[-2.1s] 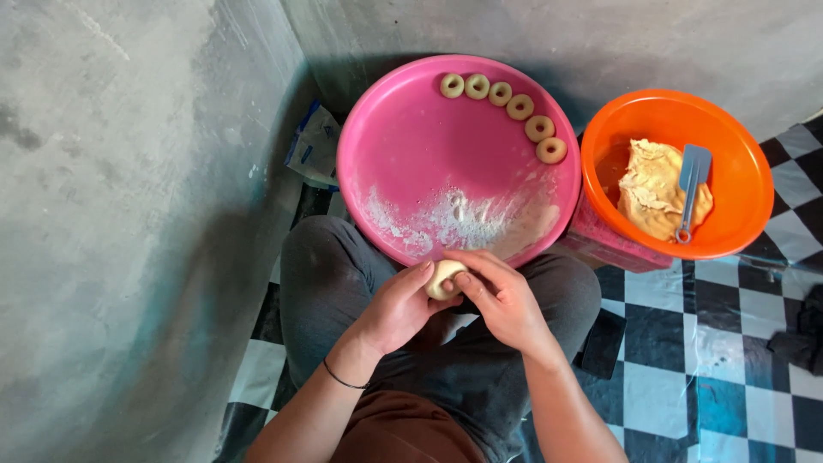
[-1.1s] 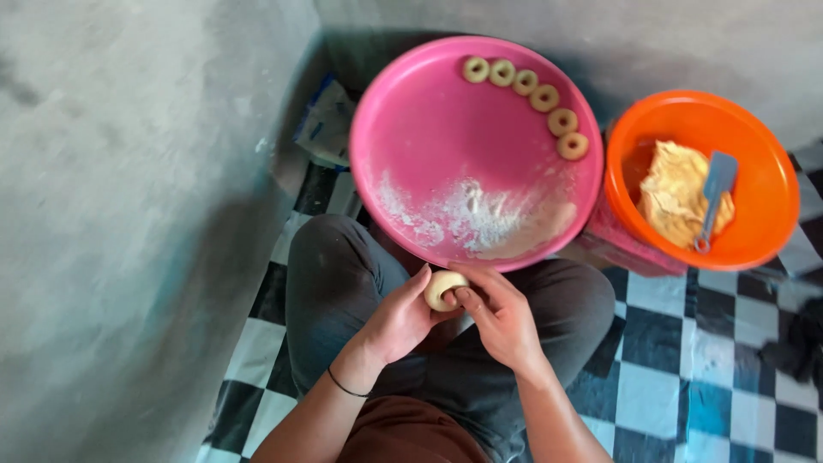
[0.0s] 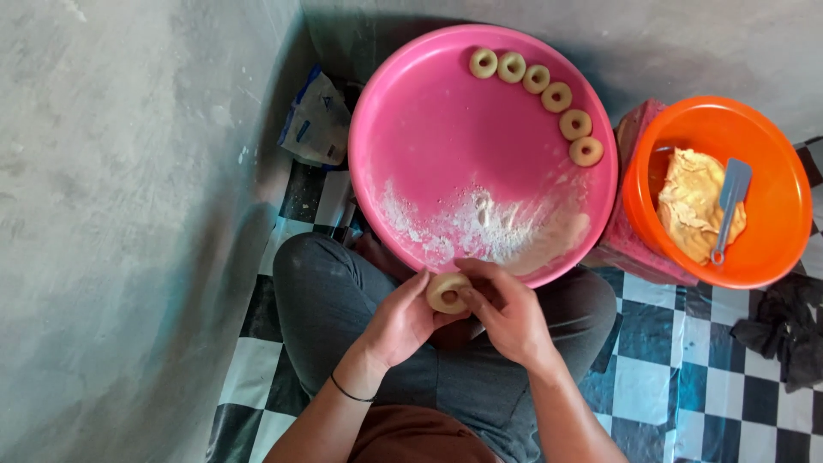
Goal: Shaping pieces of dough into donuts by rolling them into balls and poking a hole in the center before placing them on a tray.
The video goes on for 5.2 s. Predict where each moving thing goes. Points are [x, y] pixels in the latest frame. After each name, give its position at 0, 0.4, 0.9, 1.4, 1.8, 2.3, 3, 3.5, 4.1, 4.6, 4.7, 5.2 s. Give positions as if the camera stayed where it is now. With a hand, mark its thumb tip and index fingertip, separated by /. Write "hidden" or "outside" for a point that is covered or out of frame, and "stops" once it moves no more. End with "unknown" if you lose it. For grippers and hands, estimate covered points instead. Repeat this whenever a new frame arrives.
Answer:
ring-shaped dough donut: [449, 293] [445, 267] [446, 260] [444, 264] [449, 261] [458, 262] [433, 314] [447, 332] [464, 306] [479, 305] [481, 303] [477, 281]
left hand: [425, 265]/[449, 283] [436, 236]/[461, 221] [439, 235]/[464, 213] [435, 231]/[464, 212] [436, 229]/[467, 236] [452, 245]/[481, 226] [425, 287]/[445, 285] [441, 308]/[470, 296] [459, 276]/[474, 283] [477, 275]/[497, 286] [478, 275]/[505, 283] [475, 254]/[498, 235]
right hand: [455, 294]/[453, 268] [472, 290]/[469, 262] [458, 297]/[454, 265] [462, 296]/[449, 262] [464, 291]/[456, 263] [465, 294]/[462, 269] [436, 346]/[439, 315] [447, 365]/[448, 336] [463, 414]/[456, 380] [481, 352]/[486, 315] [478, 338]/[483, 304] [478, 307]/[479, 282]

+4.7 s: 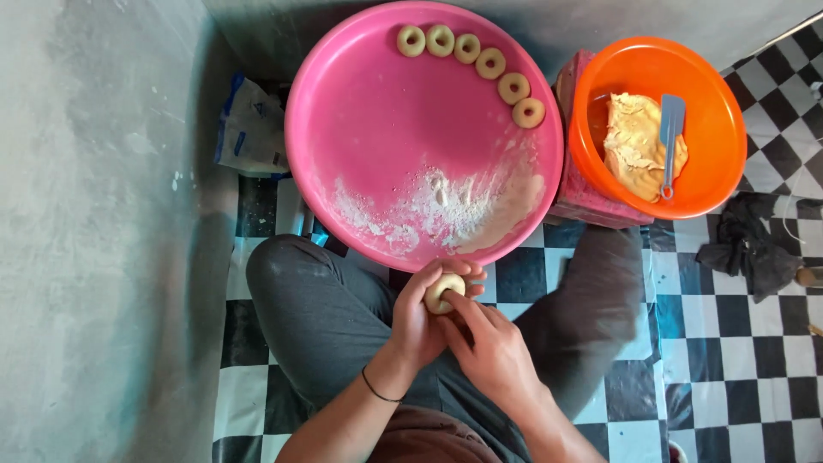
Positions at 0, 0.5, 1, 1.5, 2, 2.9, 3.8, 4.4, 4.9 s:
ring-shaped dough donut: [444, 293] [438, 271] [426, 217] [412, 224] [408, 228] [335, 234] [354, 229] [383, 201] [403, 214]
left hand: [436, 265]/[464, 269] [433, 244]/[453, 221] [419, 191]/[436, 175] [403, 193]/[424, 201] [402, 200]/[427, 191] [319, 214]/[337, 205] [337, 203]/[358, 191] [364, 174]/[388, 158] [395, 191]/[418, 189]
right hand: [448, 328]/[448, 293] [443, 297]/[440, 272] [439, 244]/[435, 219] [420, 253]/[416, 223] [418, 260]/[408, 232] [362, 216]/[347, 201] [393, 223]/[382, 188] [428, 219]/[424, 195] [409, 244]/[404, 224]

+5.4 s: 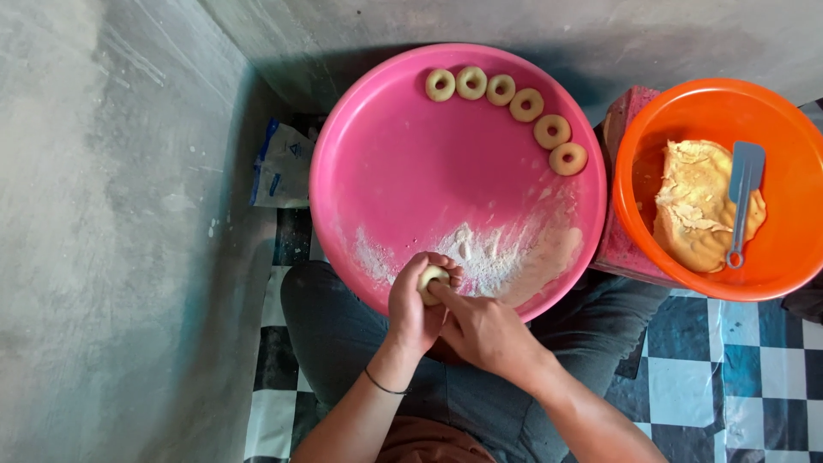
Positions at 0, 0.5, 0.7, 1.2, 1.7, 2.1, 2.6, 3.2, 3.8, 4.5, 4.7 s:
ring-shaped dough donut: [433, 286] [426, 283] [437, 290] [429, 280] [435, 283] [433, 279] [436, 286] [433, 286] [459, 193] [450, 157] [416, 131]
left hand: [427, 260]/[443, 262] [417, 251]/[437, 254] [427, 257]/[453, 233] [411, 253]/[439, 252] [421, 260]/[446, 254] [415, 258]/[442, 245] [426, 264]/[451, 261] [417, 257]/[444, 244] [425, 177]/[425, 165] [412, 167]/[408, 149] [412, 165]/[405, 146]
right hand: [450, 316]/[438, 294] [464, 316]/[444, 290] [448, 282]/[448, 254] [454, 303]/[448, 285] [458, 310]/[450, 285] [440, 327]/[432, 286] [450, 329]/[439, 291] [485, 290]/[473, 262] [464, 187]/[469, 172] [449, 180]/[455, 160] [421, 153]/[420, 130]

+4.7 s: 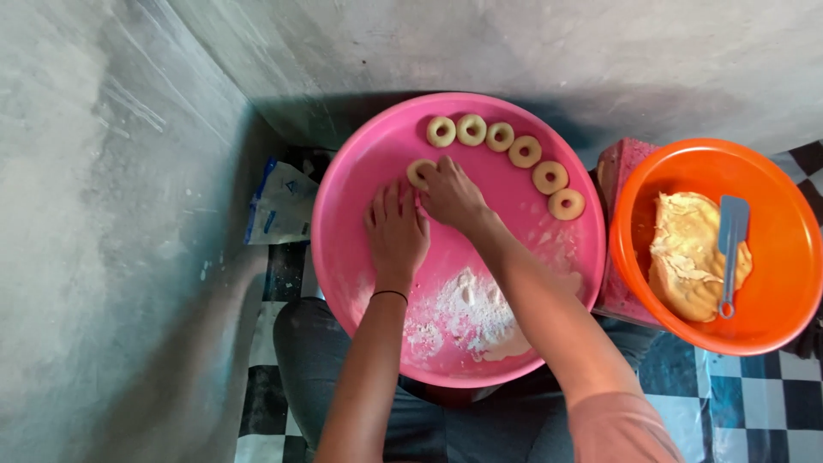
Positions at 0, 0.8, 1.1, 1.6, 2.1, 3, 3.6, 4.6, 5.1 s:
ring-shaped dough donut: [422, 174] [422, 138] stops
small lump of dough: hidden hidden hidden hidden hidden hidden [724, 221] [757, 242] hidden
left hand: [418, 209]/[411, 190] [414, 208]/[407, 187] [417, 208]/[412, 185] [417, 203]/[407, 195] [689, 346]/[676, 340] [698, 337]/[678, 340] [714, 351]/[690, 329] [738, 352]/[721, 333] [505, 211]/[538, 222]
right hand: [426, 194]/[425, 171] [514, 221]/[502, 205] [682, 221]/[694, 192] [632, 250]/[650, 183] [649, 215]/[643, 207] [639, 217]/[638, 208] [716, 231]/[728, 211] [749, 218]/[744, 194] [539, 300]/[541, 245]

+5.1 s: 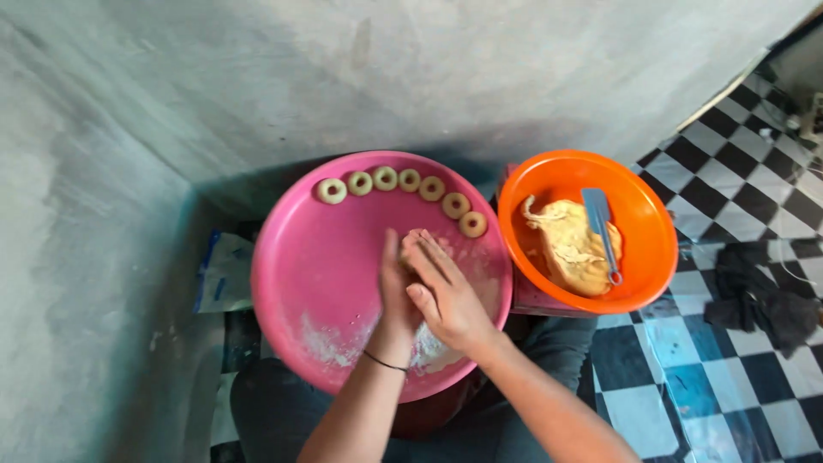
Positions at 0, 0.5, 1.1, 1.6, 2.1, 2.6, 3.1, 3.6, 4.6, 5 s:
left hand: [389, 227]/[419, 231] [401, 234]/[396, 230] [363, 264]/[366, 245] [364, 250]/[364, 235] [390, 260]/[396, 256] [346, 234]/[340, 218] stops
right hand: [410, 287]/[405, 244] [432, 281]/[426, 257] [349, 244]/[349, 222] [355, 235]/[356, 227] [371, 220]/[371, 222] [386, 243]/[385, 234] [395, 277]/[375, 254] [360, 264]/[359, 240] [395, 253]/[393, 242] [387, 274]/[392, 251]

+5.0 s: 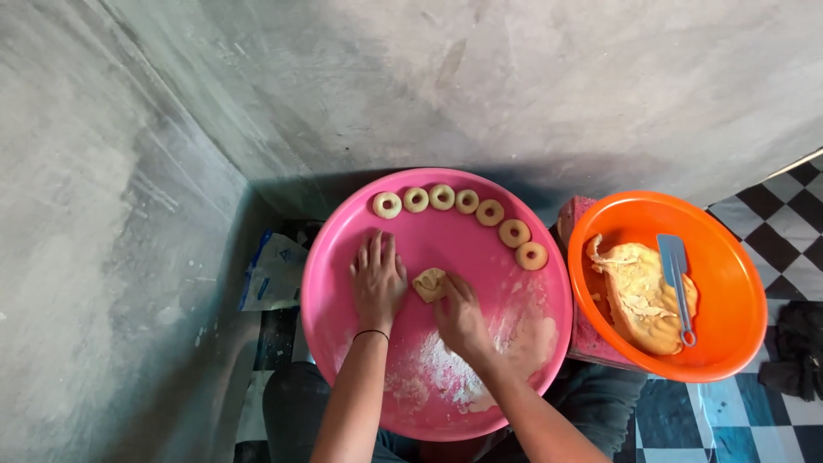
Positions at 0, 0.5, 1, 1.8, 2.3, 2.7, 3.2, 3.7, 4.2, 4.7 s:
small lump of dough: [430, 284] [430, 284] [430, 284] hidden hidden hidden hidden [455, 276] [454, 266] [458, 264]
right hand: [434, 300]/[441, 276] [405, 291]/[401, 271] [433, 280]/[428, 271] [440, 285]/[438, 254] [425, 284]/[414, 269] [428, 283]/[422, 254] [438, 243]/[439, 214] [440, 254]/[442, 265] [448, 254]/[446, 272] [470, 252]/[476, 236]

